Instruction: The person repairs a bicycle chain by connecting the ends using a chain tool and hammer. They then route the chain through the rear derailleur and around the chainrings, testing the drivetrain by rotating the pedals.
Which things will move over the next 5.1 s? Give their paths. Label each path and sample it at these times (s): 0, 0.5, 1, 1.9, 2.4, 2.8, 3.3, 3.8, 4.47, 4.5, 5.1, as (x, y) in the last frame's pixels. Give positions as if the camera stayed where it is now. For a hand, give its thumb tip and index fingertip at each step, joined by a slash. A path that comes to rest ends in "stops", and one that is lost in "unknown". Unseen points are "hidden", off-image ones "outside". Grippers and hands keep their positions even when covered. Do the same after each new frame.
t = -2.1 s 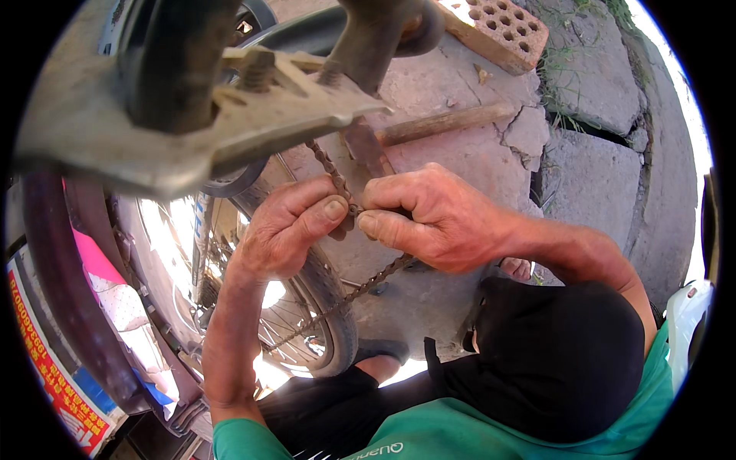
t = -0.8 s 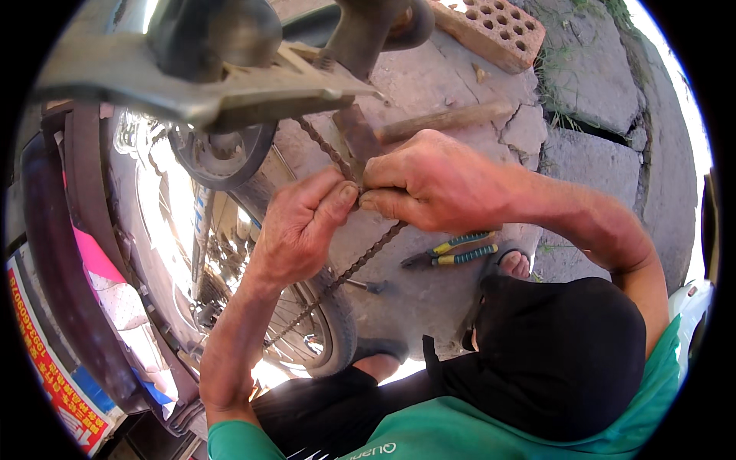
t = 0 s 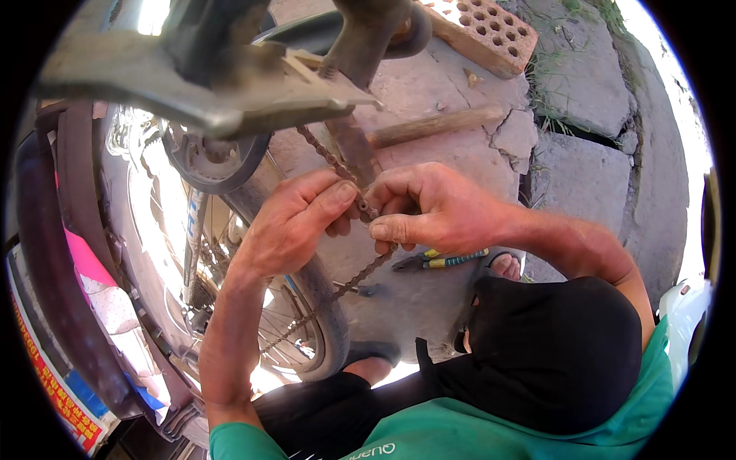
bicycle chain: (366, 208) (368, 211) (362, 217) (349, 208) (343, 211) (336, 210) (328, 216) (342, 200) (352, 189) (351, 186) (376, 162)
wooden-handled hammer: (399, 133) (399, 133) (399, 133) (399, 133) (399, 133) (399, 133) (399, 133) (399, 133) (400, 133) (399, 136) (423, 155)
left hand: (349, 186)/(347, 212) (357, 232)/(362, 233) (360, 265)/(356, 257) (340, 261)/(336, 244) (333, 257)/(332, 246) (323, 256)/(323, 254) (312, 261)/(318, 258) (329, 250)/(325, 243) (335, 236)/(328, 232) (335, 236)/(327, 232) (361, 208)/(352, 207)
right hand: (377, 232)/(380, 225) (368, 226)/(371, 221) (367, 203)/(359, 216) (352, 222)/(350, 219) (337, 186)/(351, 199) (322, 181)/(340, 198) (314, 183)/(342, 216) (386, 148)/(391, 139) (402, 147)/(394, 126) (402, 148)/(395, 127) (426, 165)/(429, 165)

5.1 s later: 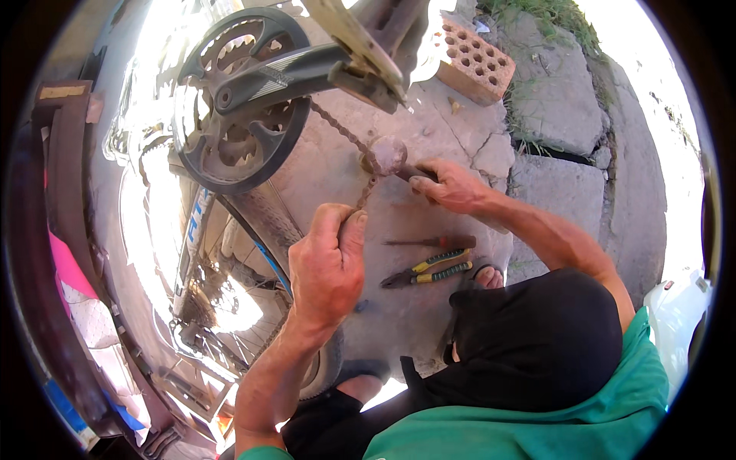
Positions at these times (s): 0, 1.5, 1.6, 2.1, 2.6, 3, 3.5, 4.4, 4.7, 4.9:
bicycle chain: (375, 175) (397, 158) (400, 160) (400, 161) (396, 153) (383, 161) (389, 179) stops
wooden-handled hammer: (412, 174) (391, 161) (392, 166) (392, 156) (387, 146) (403, 161) (415, 137) (413, 125) (419, 120) (419, 120)
perforated red brick: (471, 62) (471, 62) (471, 62) (471, 62) (471, 62) (471, 62) (471, 62) (471, 62) (471, 62) (455, 43)
left hand: (361, 215)/(352, 215) (425, 176)/(421, 188) (423, 176)/(420, 190) (429, 180)/(421, 191) (429, 183)/(422, 184) (425, 190)/(418, 197) (421, 201)/(394, 182) (421, 204)/(399, 191) stops
right hand: (413, 184)/(415, 185) (414, 186)/(405, 169) (414, 188)/(406, 168) (419, 183)/(408, 165) (419, 180)/(408, 151) (421, 181)/(422, 166) (431, 147)/(423, 136) (431, 134)/(413, 115) (438, 125)/(412, 95) (448, 62)/(444, 21)

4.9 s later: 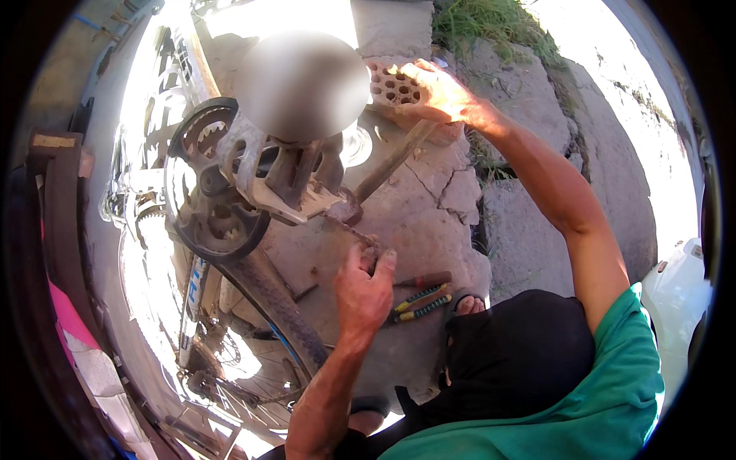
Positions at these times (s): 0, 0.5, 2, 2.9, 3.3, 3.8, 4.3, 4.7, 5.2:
bicycle chain: (361, 236) (358, 231) (337, 207) (339, 226) (340, 228) (348, 239) (370, 232) (383, 230) (388, 228)
wooden-handled hammer: (379, 175) (379, 175) (379, 207) (381, 207) (379, 207) stops
perforated red brick: (408, 94) (404, 101) (393, 168) stops
left hand: (389, 253)/(372, 240) (380, 250)/(351, 232) (355, 222)/(326, 203) (362, 245)/(334, 231) (362, 245)/(336, 231) (362, 247)/(336, 231) (383, 276)/(380, 277) (395, 277)/(405, 280) (383, 267)/(394, 277)
right hand: (405, 112)/(399, 70) (409, 123)/(399, 70) (403, 231)/(381, 198) (394, 215)/(374, 205) (371, 224)/(347, 209) (328, 210)/(338, 211) (345, 192)/(357, 204) (357, 189)/(369, 210) (394, 174)/(385, 186)

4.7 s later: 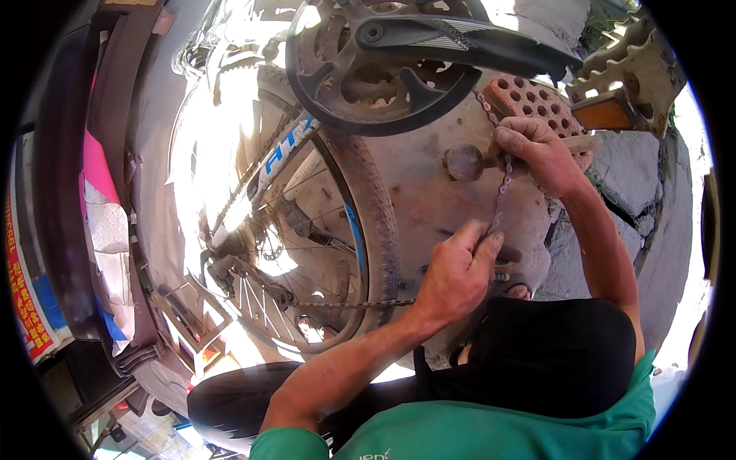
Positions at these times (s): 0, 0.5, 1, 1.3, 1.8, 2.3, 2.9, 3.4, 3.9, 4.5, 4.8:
bicycle chain: (506, 182) (506, 182) (492, 184) (493, 176) (505, 175) (488, 174) (471, 177) (481, 171) (502, 222) (512, 211) (511, 212)
left hand: (500, 233)/(501, 241) (492, 217)/(493, 232) (521, 250)/(516, 252) (529, 263)/(521, 267) (515, 231)/(513, 234) (509, 235)/(510, 243) (493, 230)/(490, 245) (496, 231)/(489, 228) (436, 297)/(440, 268) (284, 133)/(288, 130) (274, 119)/(276, 118)
right hand: (498, 129)/(496, 155) (530, 134)/(515, 141) (496, 171)/(493, 194) (498, 180)/(500, 201) (510, 159)/(508, 180) (489, 179)/(489, 198) (478, 180)/(482, 204) (487, 178)/(488, 201) (513, 164)/(508, 191) (538, 146)/(525, 171) (533, 148)/(523, 172)

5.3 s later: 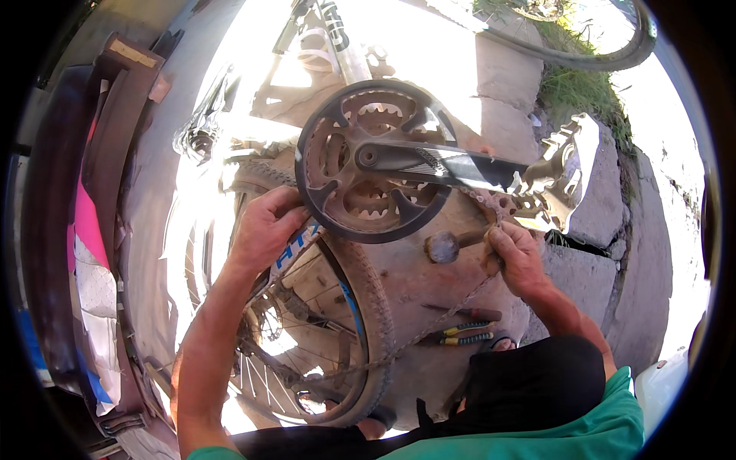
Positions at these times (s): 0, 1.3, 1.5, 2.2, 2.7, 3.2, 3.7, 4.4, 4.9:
bicycle chain: (488, 279) (482, 278) (483, 277) (462, 250) (425, 229) (406, 253) (376, 256) (363, 261) (435, 261)
left hand: (305, 207)/(312, 198) (302, 193)/(301, 188) (293, 209)/(290, 203) (297, 215)/(293, 214) (295, 217)/(291, 215) (298, 215)/(296, 214) (283, 194)/(281, 196) (326, 299)/(321, 279) (418, 338)/(414, 325)
right hand: (493, 227)/(486, 244) (501, 223)/(491, 243) (504, 219)/(496, 239) (467, 181)/(456, 191) (439, 162)/(430, 137) (422, 141)/(406, 142) (419, 110)/(409, 110) (434, 95)/(419, 95) (441, 106)/(421, 108)

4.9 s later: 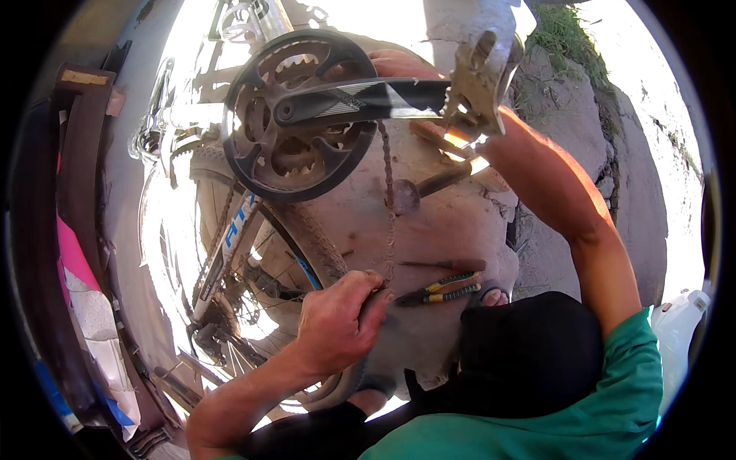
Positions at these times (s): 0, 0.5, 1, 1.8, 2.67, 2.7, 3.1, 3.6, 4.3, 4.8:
bicycle chain: (390, 213) (427, 227) (433, 213) (419, 219) (411, 231) (411, 231) (410, 239) (408, 232) (410, 241) (408, 224)
white and blue mountain bike: (285, 114) (285, 114) (285, 114) (285, 114) (285, 114) (285, 114) (289, 86) (289, 83) (299, 116) (307, 116)
left hand: (386, 301)/(380, 288) (440, 292)/(436, 280) (431, 274)/(425, 265) (201, 274)/(198, 265) (199, 267)/(203, 265) (199, 267)/(203, 266) (201, 255)/(201, 256) (203, 256)/(205, 251) (221, 242)/(226, 236) (227, 233)/(229, 232)
right hand: (372, 45)/(354, 53) (402, 149)/(382, 161) (410, 137)/(400, 150) (430, 107)/(424, 123) (419, 130)/(413, 146) (418, 133)/(411, 151) (413, 128)/(405, 145) (398, 135)/(396, 159) (395, 173)/(396, 195) (412, 145)/(408, 164)

